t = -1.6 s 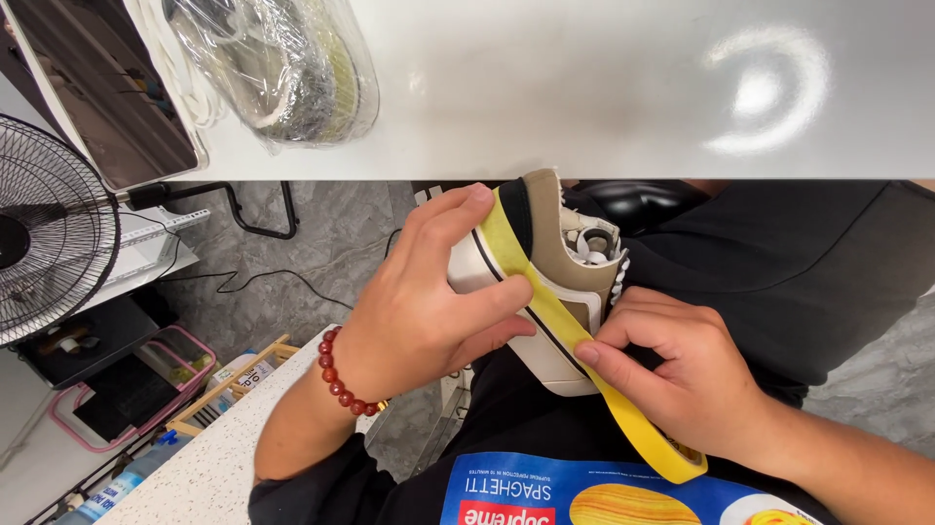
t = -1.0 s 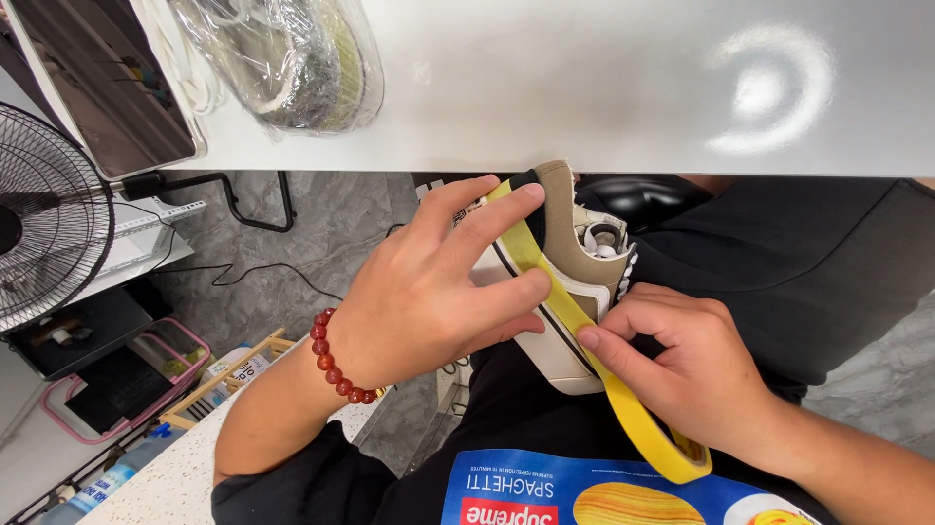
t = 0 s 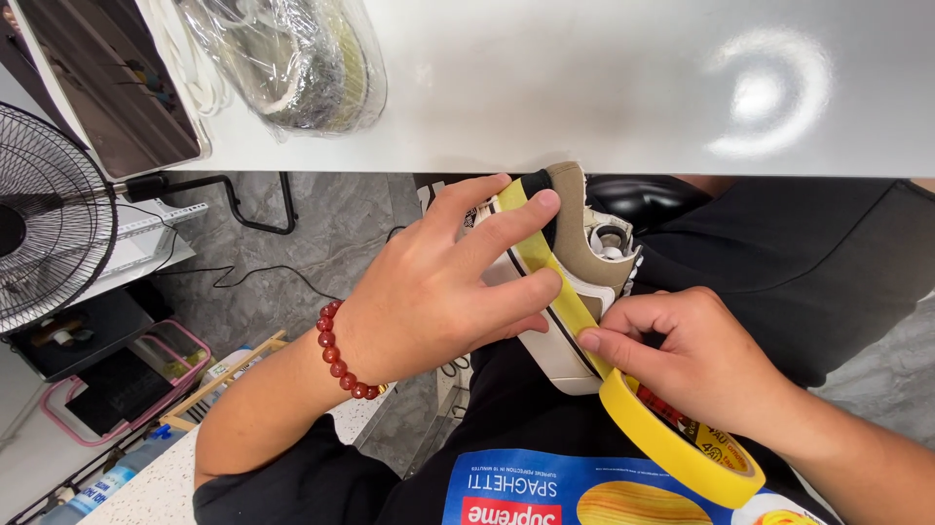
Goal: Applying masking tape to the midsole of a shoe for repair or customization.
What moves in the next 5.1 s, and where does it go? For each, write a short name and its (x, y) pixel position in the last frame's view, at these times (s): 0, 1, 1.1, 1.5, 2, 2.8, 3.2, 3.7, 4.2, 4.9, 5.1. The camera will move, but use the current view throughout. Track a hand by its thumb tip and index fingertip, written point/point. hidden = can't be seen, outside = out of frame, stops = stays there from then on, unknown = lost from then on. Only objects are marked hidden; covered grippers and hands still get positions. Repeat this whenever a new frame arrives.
roll of yellow masking tape: (681, 437) (597, 432) (602, 432) (582, 430) (584, 424) (608, 431) (613, 424) stops
left hand: (540, 322)/(540, 284) (538, 318)/(540, 283) (538, 321)/(544, 283) (534, 321)/(539, 277) (532, 319)/(540, 282) (540, 322)/(547, 287) (546, 315)/(547, 291) (547, 312)/(562, 280) (549, 319)/(561, 294) (540, 323)/(572, 291) (544, 317)/(570, 302)

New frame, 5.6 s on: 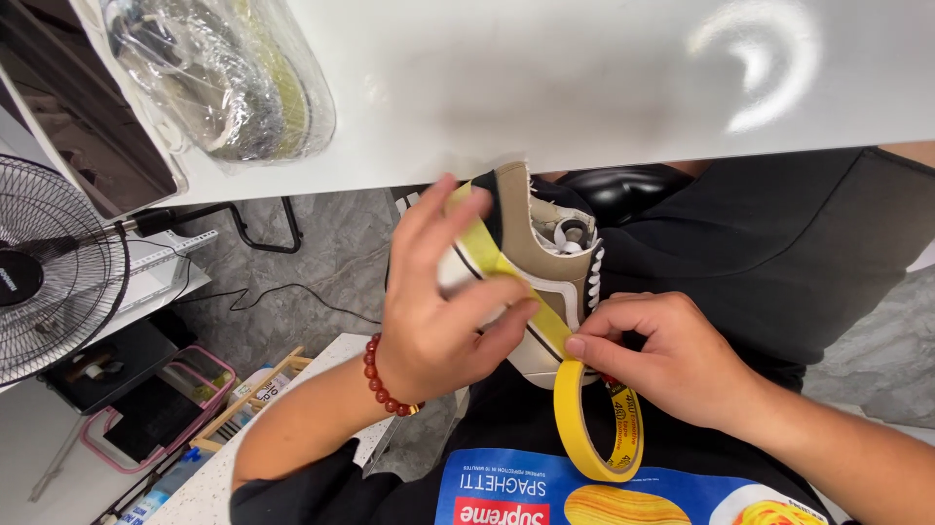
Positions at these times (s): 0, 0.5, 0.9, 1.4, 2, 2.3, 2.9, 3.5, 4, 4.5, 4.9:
tan and black sneaker: (523, 270) (504, 266) (501, 259) (463, 233) (417, 224) (417, 229) (420, 227) (418, 229) (387, 232) (322, 231) (325, 218)
roll of yellow masking tape: (598, 417) (592, 420) (584, 430) (571, 441) (599, 433) (561, 395) (574, 398) (565, 400) (556, 394) (540, 416) (553, 422)
left hand: (532, 308)/(519, 286) (539, 334)/(401, 265) (526, 328)/(411, 241) (497, 324)/(370, 227) (457, 319)/(340, 229) (476, 333)/(328, 248) (456, 337)/(334, 245) (436, 339)/(329, 237) (436, 342)/(305, 236) (391, 369)/(263, 236) (388, 341)/(245, 232)
right hand: (573, 346)/(574, 355) (565, 350)/(568, 352) (570, 361)/(580, 358) (573, 372)/(575, 339) (581, 377)/(571, 350) (594, 394)/(553, 343) (533, 371)/(557, 361) (534, 369)/(551, 362) (523, 370)/(550, 355) (515, 374)/(535, 353) (524, 383)/(540, 368)

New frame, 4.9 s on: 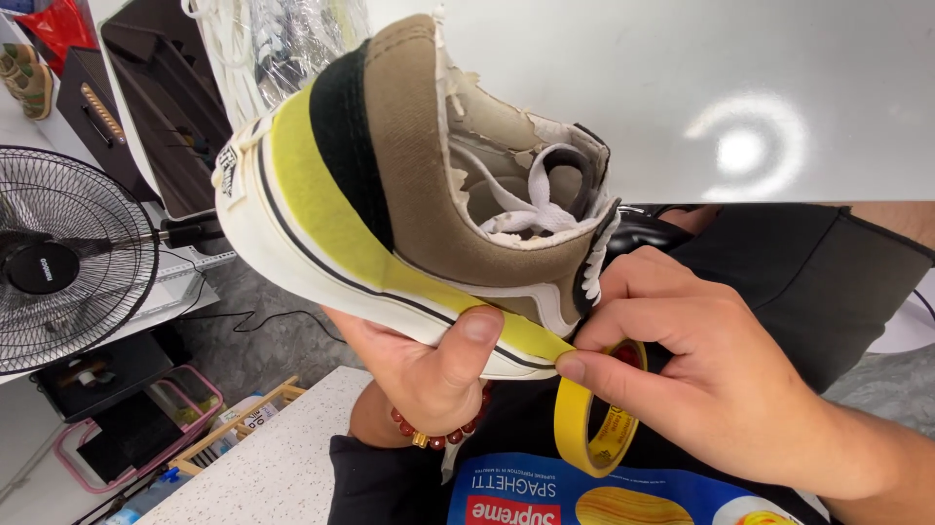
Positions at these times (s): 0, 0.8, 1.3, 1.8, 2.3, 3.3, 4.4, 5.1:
tan and black sneaker: (431, 209) (433, 217) (475, 213) (466, 201) (462, 205) (449, 200) (406, 205) (405, 199)
roll of yellow masking tape: (600, 408) (605, 408) (618, 409) (604, 410) (603, 415) (591, 415) (655, 409) (581, 335)
left hand: (480, 315)/(351, 216) (463, 302)/(372, 212) (525, 324)/(400, 221) (488, 330)/(408, 215) (500, 338)/(398, 226) (505, 331)/(395, 229) (503, 340)/(367, 270) (534, 334)/(403, 274)
right hand: (576, 372)/(589, 361) (551, 359)/(570, 355) (565, 349)/(585, 355) (561, 370)/(571, 371) (560, 373)/(570, 376) (563, 385)/(565, 369) (606, 380)/(567, 348) (586, 345)/(585, 331)

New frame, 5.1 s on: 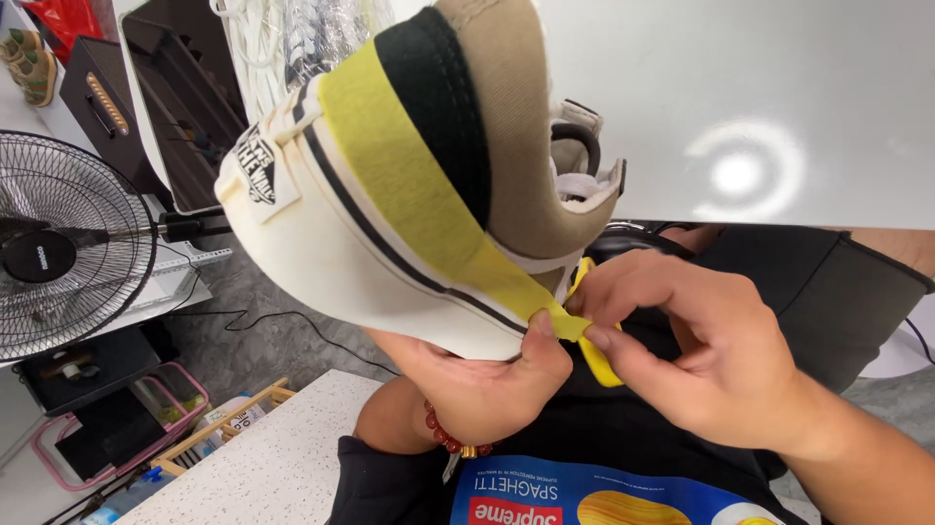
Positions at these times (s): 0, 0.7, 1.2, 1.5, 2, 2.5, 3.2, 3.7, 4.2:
tan and black sneaker: (431, 190) (435, 154) (434, 149) (429, 152) (437, 167) (431, 174) (429, 172) (429, 172) (485, 186)
roll of yellow masking tape: (599, 332) (612, 242) (611, 265) (609, 267) (597, 365) (625, 369) (621, 379) (628, 387) (600, 437)
left hand: (549, 332)/(425, 263) (542, 274)/(366, 222) (534, 266)/(363, 201) (518, 272)/(361, 205) (521, 291)/(373, 215) (521, 301)/(388, 215) (497, 306)/(394, 202) (503, 293)/(401, 207) (513, 279)/(449, 170)
right hand: (602, 342)/(604, 328) (576, 281)/(582, 275) (566, 293)/(585, 279) (572, 310)/(586, 297) (591, 327)/(583, 297) (573, 333)/(588, 325) (576, 334)/(585, 318) (563, 323)/(603, 320) (571, 337)/(612, 334)

